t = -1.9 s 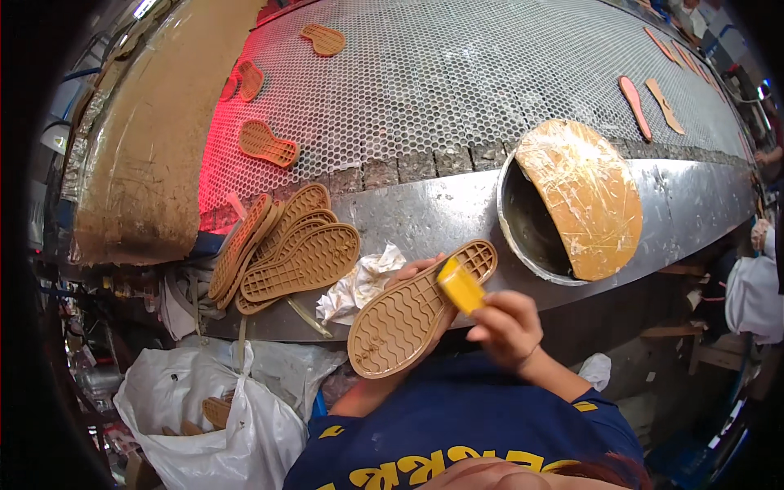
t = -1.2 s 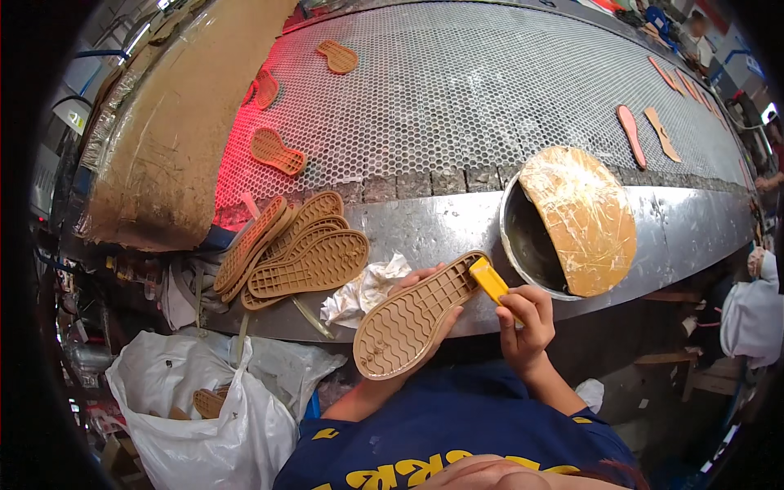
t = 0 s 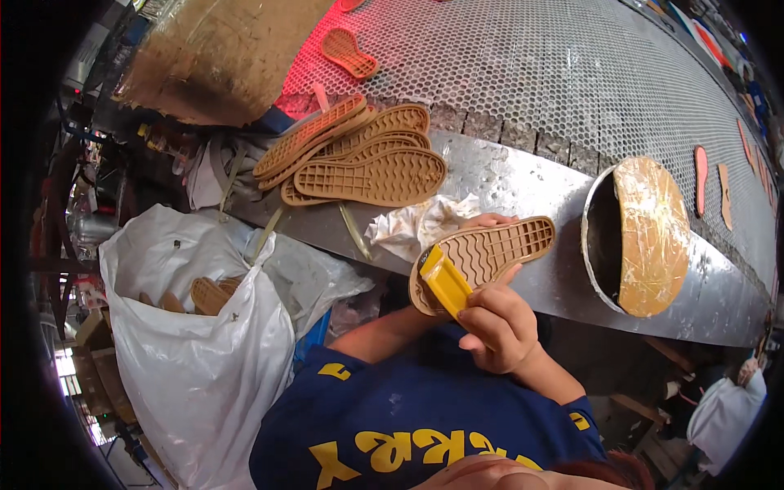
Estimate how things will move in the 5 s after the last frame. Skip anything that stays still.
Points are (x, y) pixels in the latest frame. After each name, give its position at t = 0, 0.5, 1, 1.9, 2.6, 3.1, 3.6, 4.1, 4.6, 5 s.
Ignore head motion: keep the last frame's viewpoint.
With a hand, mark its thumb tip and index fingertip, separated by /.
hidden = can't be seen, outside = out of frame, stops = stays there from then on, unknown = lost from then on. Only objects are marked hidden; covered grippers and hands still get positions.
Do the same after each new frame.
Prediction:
yellow glue brush: (448, 283) (454, 296) (449, 298) (574, 250) (625, 257) (530, 242) (479, 300) (549, 303) (628, 285) (606, 257)
tan rubber shoe sole: (481, 258) (481, 261) (481, 260) (461, 236) (499, 246) (497, 249) (502, 245) (505, 239) (465, 26) (467, 26)
left hand: (516, 273)/(501, 226) (514, 279)/(504, 225) (513, 277)/(502, 224) (496, 255)/(466, 196) (465, 237)/(516, 257) (472, 230)/(514, 253) (480, 228)/(520, 249) (491, 218)/(534, 225) (466, 147)/(428, 101) (347, 199)/(347, 154)
right hand: (450, 344)/(467, 312) (480, 338)/(483, 318) (479, 329)/(481, 315) (576, 279)/(591, 284) (644, 277)/(641, 262) (527, 266)/(532, 244) (496, 321)/(486, 300) (562, 309)/(568, 299) (634, 295)/(644, 291) (610, 266)/(612, 255)

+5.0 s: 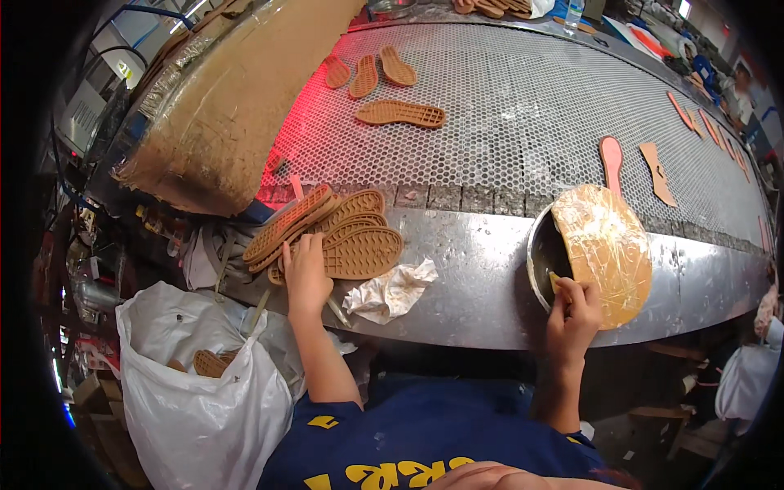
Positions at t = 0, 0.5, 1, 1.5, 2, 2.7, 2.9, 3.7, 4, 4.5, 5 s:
yellow glue brush: (557, 285) (558, 288) (585, 273) (555, 281) (550, 289) (519, 326) (511, 343) (559, 282) (553, 289) (545, 312) (528, 342)
tan rubber shoe sole: (347, 255) (314, 239) (477, 296) (496, 312) (501, 313) (495, 299) (493, 293) (513, 305) (516, 307) (514, 302) (506, 286)
tan rubber shoe sole: (342, 232) (364, 253) (395, 268) stops
left hand: (325, 275)/(321, 236) (375, 283)/(349, 252) (458, 303)/(487, 299) (471, 317)/(503, 315) (473, 320)/(507, 318) (458, 293)/(503, 298) (458, 283)/(501, 283) (469, 287)/(522, 299) (478, 294)/(523, 306) (476, 285)/(521, 296) (473, 272)/(520, 276)
right hand: (564, 292)/(563, 282) (568, 296)/(570, 287) (600, 303)/(607, 282) (556, 317)/(566, 297) (546, 321)/(563, 302) (521, 354)/(533, 335) (510, 371)/(526, 350) (552, 313)/(566, 297) (548, 320)/(561, 304) (545, 338)/(554, 326) (528, 369)/(540, 352)

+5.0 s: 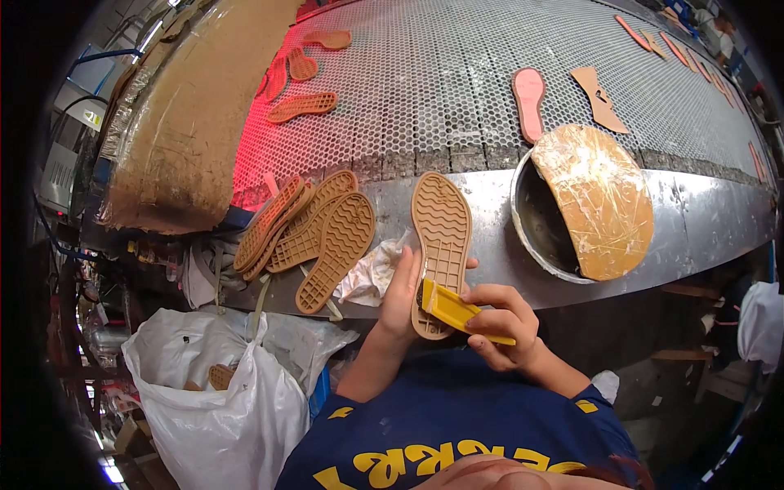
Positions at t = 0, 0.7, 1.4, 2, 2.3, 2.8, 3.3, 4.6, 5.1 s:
yellow glue brush: (458, 311) (466, 311) (474, 298) (495, 267) (540, 216) (551, 223) (458, 250) (395, 304) (402, 306)
tan rubber shoe sole: (441, 252) (445, 248) (460, 251) (457, 250) (386, 226) (394, 268) (398, 273) (414, 282) (415, 287)
left hand: (398, 244)/(454, 239) (404, 232)/(456, 229) (419, 234)/(472, 236) (408, 241)/(468, 244) (403, 266)/(417, 218) (435, 284)/(401, 223) (442, 286)/(423, 224) (414, 280)/(428, 234) (446, 308)/(447, 248)
right hand: (464, 340)/(472, 321) (487, 322)/(488, 314) (501, 279)/(495, 269) (538, 269)/(528, 258) (550, 234)/(550, 225) (599, 231)/(583, 224) (478, 292)/(484, 266) (429, 377)/(427, 326) (457, 350)/(446, 318)

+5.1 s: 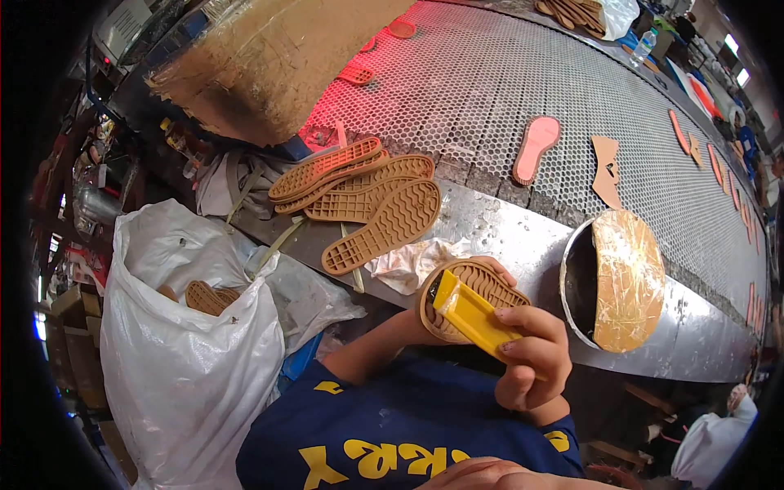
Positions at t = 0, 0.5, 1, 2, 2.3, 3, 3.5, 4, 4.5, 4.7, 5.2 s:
yellow glue brush: (474, 317) (472, 325) (491, 323) (543, 258) (438, 358) (602, 300) (620, 305) (581, 302) (602, 285) (607, 277) (593, 278)
tan rubber shoe sole: (475, 300) (474, 296) (459, 290) (464, 295) (454, 280) (523, 180) (417, 68) stops
tan rubber shoe sole: (385, 227) (385, 227) (385, 227) (385, 227) (385, 227) (385, 227) (385, 227) (388, 227) (470, 226) (505, 265) (529, 278)
left hand: (490, 329)/(506, 275) (480, 297)/(498, 271) (477, 327)/(506, 272) (456, 238)/(519, 256) (444, 227)/(501, 237) (481, 142)/(515, 140) (415, 232)/(388, 187) (364, 254)/(348, 247) (441, 272)/(462, 230) (468, 298)/(494, 268) (486, 299)/(518, 280)
right hand: (512, 373)/(508, 342) (498, 387)/(500, 352) (517, 373)/(527, 354) (556, 273)/(554, 258) (459, 374)/(441, 373) (623, 321)/(625, 307) (625, 314)/(628, 303) (584, 304)/(588, 296) (621, 297)/(619, 282) (631, 301)/(629, 280) (579, 302)/(603, 289)

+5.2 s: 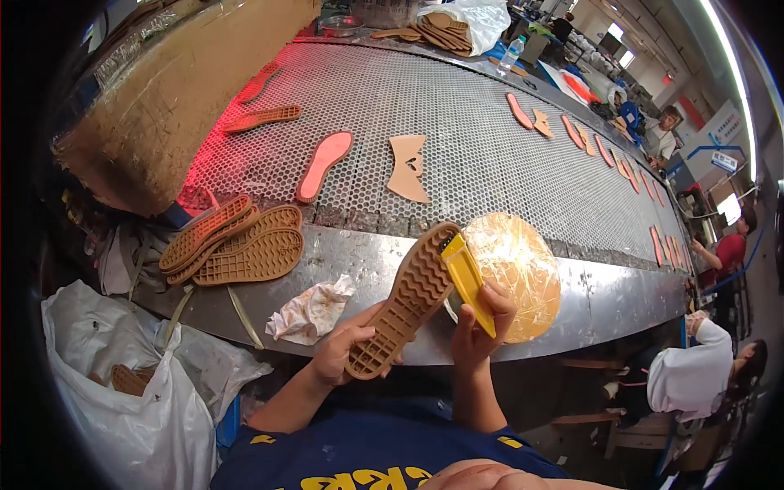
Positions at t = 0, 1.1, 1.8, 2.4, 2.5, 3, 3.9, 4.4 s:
yellow glue brush: (468, 283) (397, 335) (381, 348) (382, 356) (382, 356) (383, 351) (469, 298) (451, 311)
tan rubber shoe sole: (408, 299) (389, 288) (369, 288) (373, 294) (374, 296) (385, 314) (313, 315) (320, 342)
left hand: (370, 329)/(399, 303) (353, 303)/(383, 287) (333, 295)/(367, 281) (324, 291)/(370, 287) (324, 289)/(372, 289) (329, 290)/(385, 301) (360, 329)/(319, 276) (373, 337)/(356, 296)
right hand: (460, 308)/(482, 290) (399, 358)/(413, 335) (389, 365)/(397, 345) (403, 373)/(397, 351) (407, 371)/(398, 350) (413, 349)/(400, 345) (481, 308)/(482, 296) (484, 344)/(472, 320)

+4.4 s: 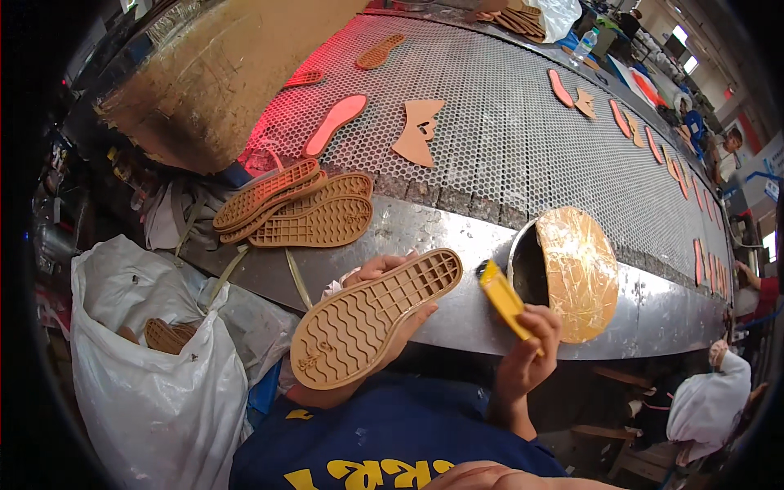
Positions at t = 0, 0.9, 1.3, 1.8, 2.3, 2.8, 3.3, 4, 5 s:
yellow glue brush: (506, 303) (486, 300) (483, 315) (483, 329) (479, 357) (497, 367) (506, 368) (533, 354) (563, 282)
tan rubber shoe sole: (371, 315) (398, 336) (413, 336) (429, 343) (454, 342) (481, 340) (490, 340) (501, 324) (509, 324)
left hand: (425, 316)/(416, 274) (458, 325)/(424, 282) (467, 325)/(431, 288) (479, 321)/(451, 294) (502, 329)/(485, 294) (520, 347)/(512, 315) (486, 317)/(515, 312) (528, 339)/(532, 299) (498, 287)/(541, 300)
right hand: (532, 342)/(524, 314) (492, 329)/(500, 309) (487, 346)/(497, 323) (486, 368)/(500, 336) (494, 417)/(503, 371) (505, 432)/(513, 390) (518, 428)/(525, 393) (535, 396)/(561, 381) (565, 287)/(569, 279)

